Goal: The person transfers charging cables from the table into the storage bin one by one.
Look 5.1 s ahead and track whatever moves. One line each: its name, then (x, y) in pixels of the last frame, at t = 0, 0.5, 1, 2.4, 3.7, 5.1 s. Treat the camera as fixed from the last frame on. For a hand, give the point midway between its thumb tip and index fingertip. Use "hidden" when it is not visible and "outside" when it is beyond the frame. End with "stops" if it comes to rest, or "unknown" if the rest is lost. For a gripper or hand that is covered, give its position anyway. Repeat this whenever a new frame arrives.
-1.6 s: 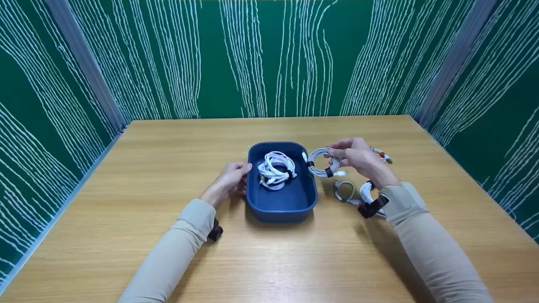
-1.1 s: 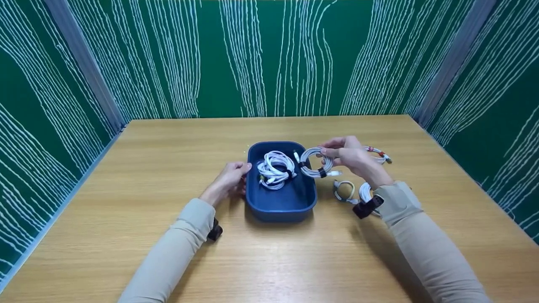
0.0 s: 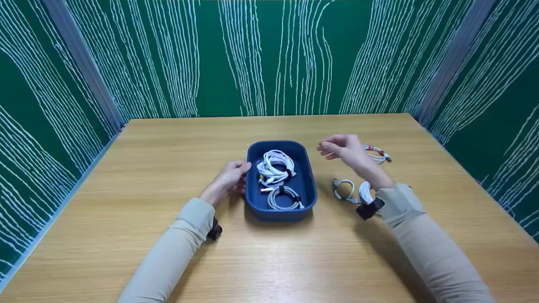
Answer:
small white looped cable: (344, 190) (344, 190) (344, 190) (337, 181) (326, 173) (300, 175)
right hand: (331, 143) (359, 162) (358, 179) (350, 167) (337, 159) (311, 157)

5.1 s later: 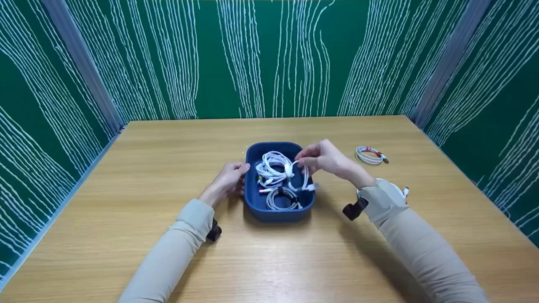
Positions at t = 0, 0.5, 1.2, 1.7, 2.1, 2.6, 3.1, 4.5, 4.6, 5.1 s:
small white looped cable: (298, 176) (294, 194) stops
white coiled cable with red ties: (370, 156) (370, 156) (370, 156) (367, 155) (366, 156) (370, 161) (369, 166) (362, 167) (361, 165) (355, 166)
right hand: (309, 158) (344, 144) (379, 150) (379, 155) (379, 159) (381, 154) (387, 160) (381, 159) (380, 158) (373, 159)

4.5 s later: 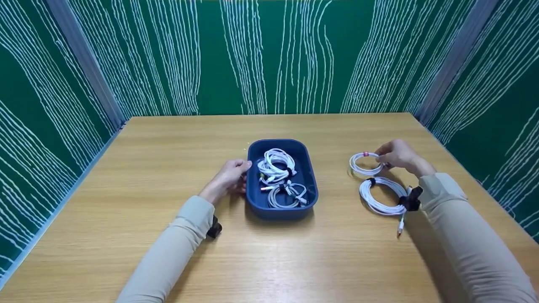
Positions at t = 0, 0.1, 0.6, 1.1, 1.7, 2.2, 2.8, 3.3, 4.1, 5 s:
white coiled cable with red ties: (366, 164) (365, 163) (358, 164) (351, 166) (342, 165) (332, 163) (315, 163) (296, 170) (289, 185) (289, 185)
right hand: (385, 156) (384, 156) (377, 156) (370, 158) (360, 157) (348, 154) (332, 155) (315, 154) (380, 163) (395, 182)

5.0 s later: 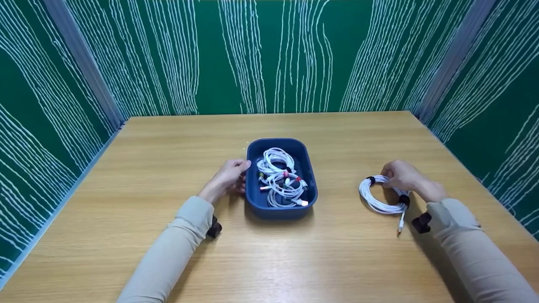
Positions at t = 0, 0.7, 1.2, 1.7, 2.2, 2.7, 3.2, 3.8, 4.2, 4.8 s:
large white coiled cable with black ties: (384, 194) (384, 193) (375, 190) (368, 188) (362, 189) (362, 187) (356, 181) (345, 174) (333, 170) (315, 164)
right hand: (394, 181) (393, 178) (385, 175) (380, 173) (373, 173) (373, 171) (369, 166) (358, 158) (344, 153) (327, 148)

